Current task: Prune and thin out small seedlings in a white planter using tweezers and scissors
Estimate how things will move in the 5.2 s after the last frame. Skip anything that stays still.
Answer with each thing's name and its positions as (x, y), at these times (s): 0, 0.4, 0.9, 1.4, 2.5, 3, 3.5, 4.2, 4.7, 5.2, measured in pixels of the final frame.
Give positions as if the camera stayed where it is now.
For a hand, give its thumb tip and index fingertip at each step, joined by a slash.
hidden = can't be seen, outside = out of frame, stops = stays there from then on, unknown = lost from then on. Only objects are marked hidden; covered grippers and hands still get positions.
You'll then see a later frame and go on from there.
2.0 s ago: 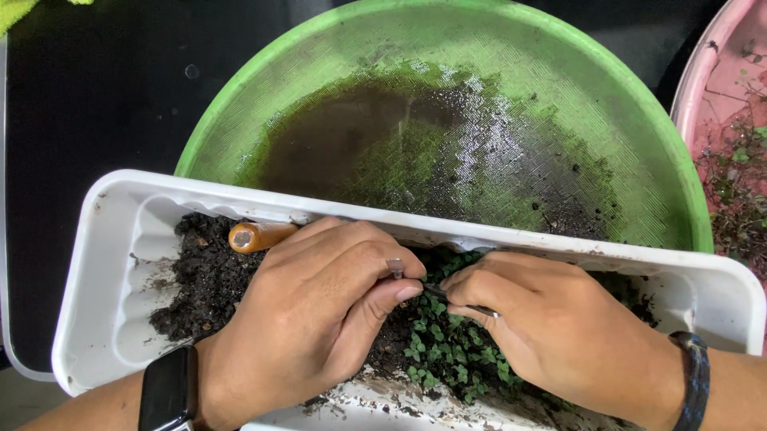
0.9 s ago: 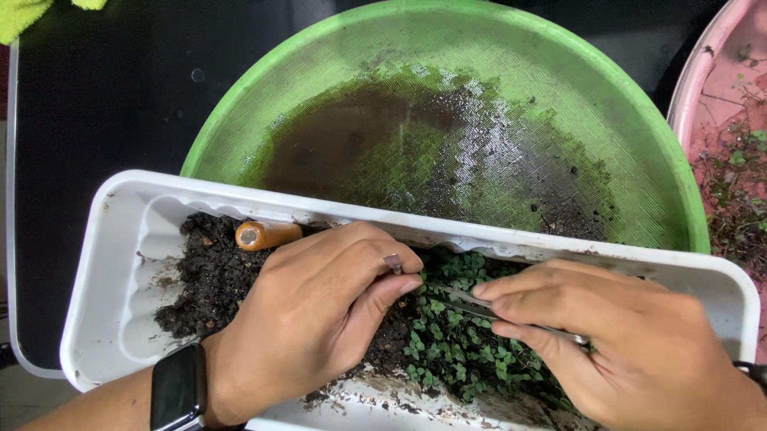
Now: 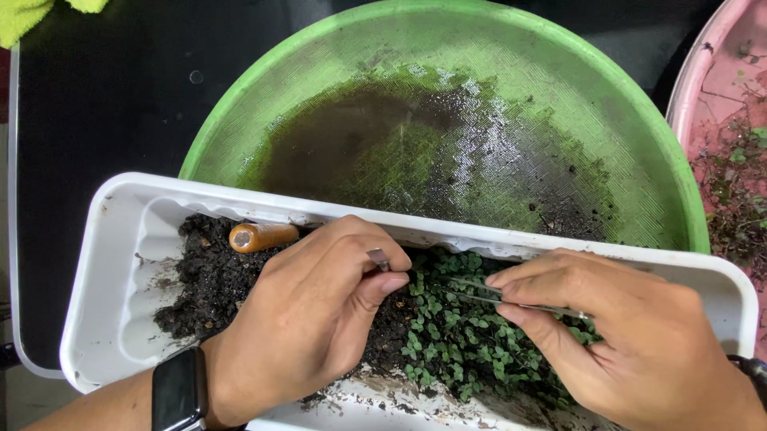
long metal tweezers: (509, 300) (494, 308) (478, 312) (516, 317) (487, 317) (493, 310) (489, 298) (492, 298) (488, 325) (488, 324)
slim metal tweezers: (380, 261) (392, 263) (398, 263) (371, 271) (401, 287) (385, 276) (387, 282) (372, 311) (382, 276) (386, 284)
left hand: (394, 278)/(397, 270) (402, 280)/(407, 272) (414, 281)/(411, 274) (387, 290)/(390, 288) (416, 307)/(412, 294) (399, 290)/(400, 285) (412, 295)/(406, 288) (399, 318)/(406, 309) (388, 294)/(400, 279) (396, 299)/(403, 288)
right hand: (506, 309)/(507, 299) (483, 327)/(494, 313) (465, 330)/(476, 310) (499, 318)/(510, 315) (470, 341)/(475, 313) (486, 318)/(495, 306) (475, 321)/(484, 299) (477, 314)/(484, 297) (468, 351)/(483, 317) (470, 336)/(484, 319)

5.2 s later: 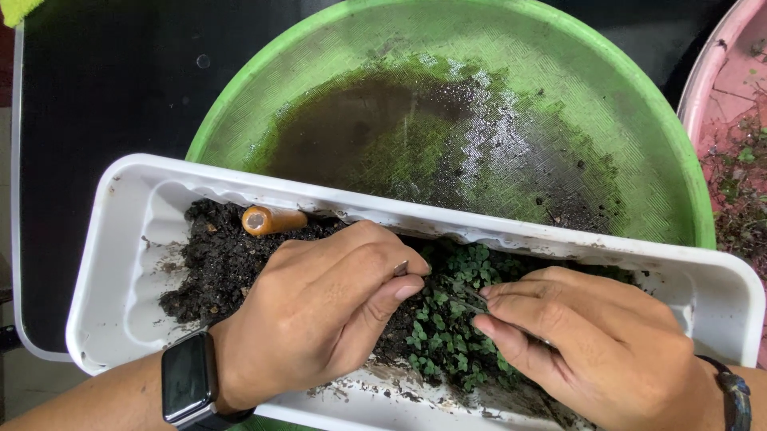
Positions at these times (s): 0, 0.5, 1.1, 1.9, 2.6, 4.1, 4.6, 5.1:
slim metal tweezers: (400, 269) (395, 275) (366, 283) (379, 270) (387, 266) (370, 263) (380, 257) (371, 256)
left hand: (411, 283)/(416, 275) (415, 290)/(419, 277) (386, 289)/(406, 278) (392, 282)/(408, 273) (397, 279)/(405, 275) (386, 270)/(398, 265) (392, 270)/(400, 262) (385, 265)/(399, 258)
right hand: (479, 325)/(493, 309) (488, 323)/(497, 310) (482, 320)/(494, 306) (479, 322)/(493, 307) (472, 348)/(485, 313) (488, 327)/(500, 308) (487, 331)/(496, 317) (478, 333)/(493, 320)

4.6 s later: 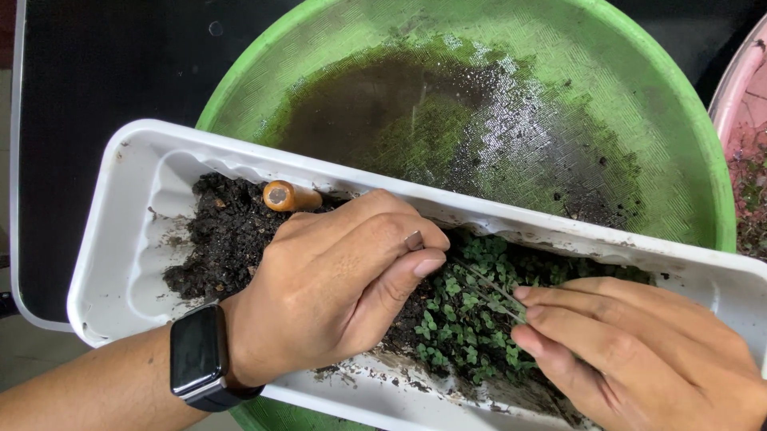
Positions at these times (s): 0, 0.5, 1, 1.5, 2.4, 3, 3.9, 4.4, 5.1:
long metal tweezers: (518, 310) (512, 312) (506, 308) (515, 307) (514, 306) (516, 299) (511, 293) (521, 300) (499, 285)
slim metal tweezers: (413, 242) (405, 240) (408, 239) (405, 237) (443, 264) (450, 289) (461, 311) (448, 312) (449, 307)
left hand: (429, 256)/(432, 249) (422, 250)/(432, 244) (424, 252)/(428, 251) (416, 252)/(429, 247) (452, 277)/(453, 265) (462, 290)/(460, 276) (465, 307)/(462, 292) (458, 315)/(456, 288) (448, 307)/(446, 297)
right hand: (513, 325)/(524, 312) (503, 327)/(519, 315) (499, 332)/(518, 313) (503, 318)/(516, 303) (503, 320)/(511, 303) (507, 318)/(520, 304) (505, 314)/(515, 297) (509, 311)/(525, 304) (524, 306)/(501, 289)

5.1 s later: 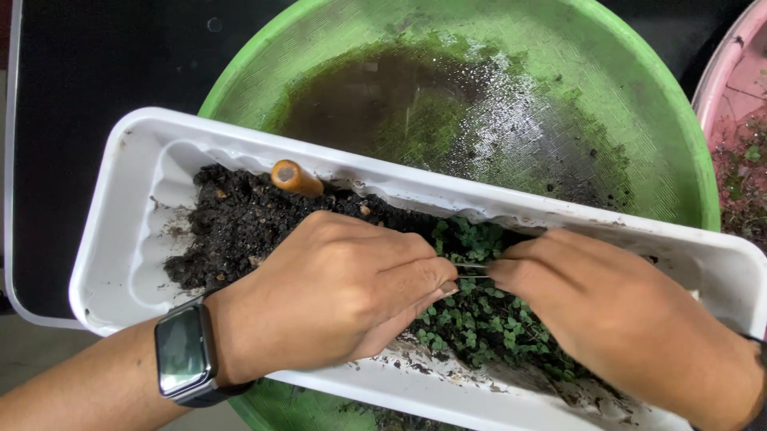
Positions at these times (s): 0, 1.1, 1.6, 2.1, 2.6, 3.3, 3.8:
long metal tweezers: (494, 272) (501, 273) (508, 274) (507, 284) (494, 279) (527, 280) outside
left hand: (446, 288)/(443, 279) (447, 281)/(445, 274) (449, 283)/(446, 271) (449, 281)/(444, 270) (454, 283)/(431, 274) (454, 300)/(448, 255) outside
right hand: (518, 292)/(495, 275) (547, 287)/(503, 270) (574, 293)/(514, 261) (558, 297)/(512, 268) (534, 315)/(502, 284) (584, 313)/(527, 266) outside/(700, 402)

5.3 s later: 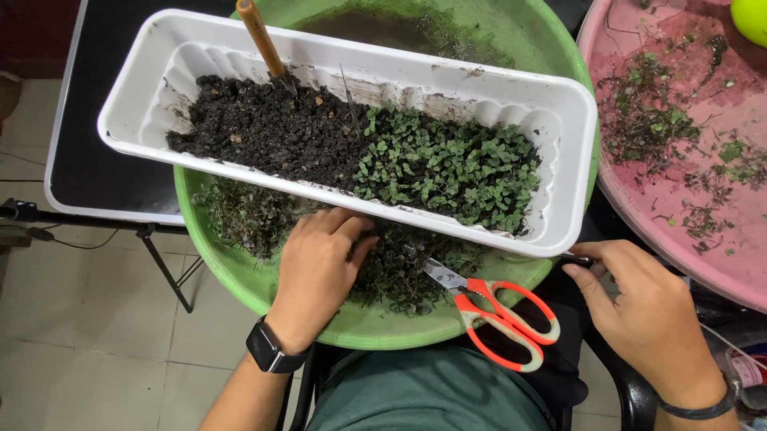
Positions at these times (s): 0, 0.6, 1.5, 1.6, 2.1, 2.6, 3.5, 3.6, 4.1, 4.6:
long metal tweezers: (551, 255) (545, 277) stops
tangled clump of seedlings: (374, 254) (365, 265) (393, 308) (390, 309) (350, 297) (369, 301) stops
small green seedling sprig: hidden hidden hidden hidden (424, 289) (425, 291) (428, 292) (417, 289) (443, 307) (436, 329)
left hand: (374, 241)/(366, 226) (345, 250)/(346, 246) (373, 284)/(375, 279) (369, 285)/(371, 279) (326, 269)/(329, 263) (389, 307)/(386, 284) (391, 338)/(408, 323) (387, 338)/(405, 325) (424, 370)/(408, 311) (414, 328)/(414, 326)
right hand: (572, 268)/(575, 255) (605, 281)/(614, 276) (420, 321)/(406, 298) (424, 316)/(415, 306) (439, 301)/(427, 271) (441, 304)/(431, 265) (442, 319)/(432, 307) (433, 318)/(426, 306) (425, 315)/(430, 315) (430, 330)/(428, 329)

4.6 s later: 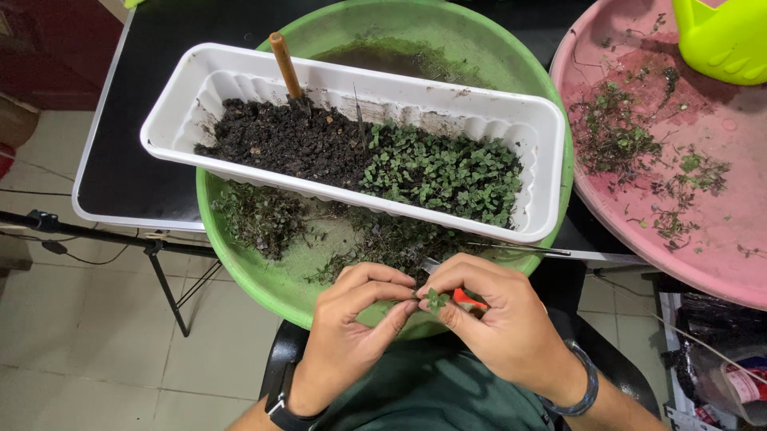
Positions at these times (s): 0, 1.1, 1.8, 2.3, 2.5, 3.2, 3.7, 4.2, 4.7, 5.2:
long metal tweezers: (520, 248) (526, 250) (563, 242) (590, 254) (652, 252) (441, 29) (338, 60) (368, 22) (534, 104) (526, 192)
small green seedling sprig: (434, 300) (370, 275) (386, 285) (388, 285) (382, 291) (320, 237) (273, 197) (282, 199) (340, 213) (389, 234)
left hand: (414, 301)/(414, 300) (396, 283)/(397, 283) (404, 283)/(400, 285) (405, 285)/(401, 287) (401, 285)/(396, 286) (294, 218)/(299, 220) (274, 197)/(280, 199) (283, 197)/(286, 202) (341, 216)/(339, 211) (388, 242)/(362, 240)
right hand: (429, 300)/(427, 301) (553, 257)/(553, 252) (563, 243)/(563, 233) (603, 254)/(602, 247) (672, 256)/(685, 251) (449, 8)/(453, 2) (340, 57)/(342, 52) (374, 7)/(374, 5) (577, 91)/(581, 81) (546, 197)/(576, 171)

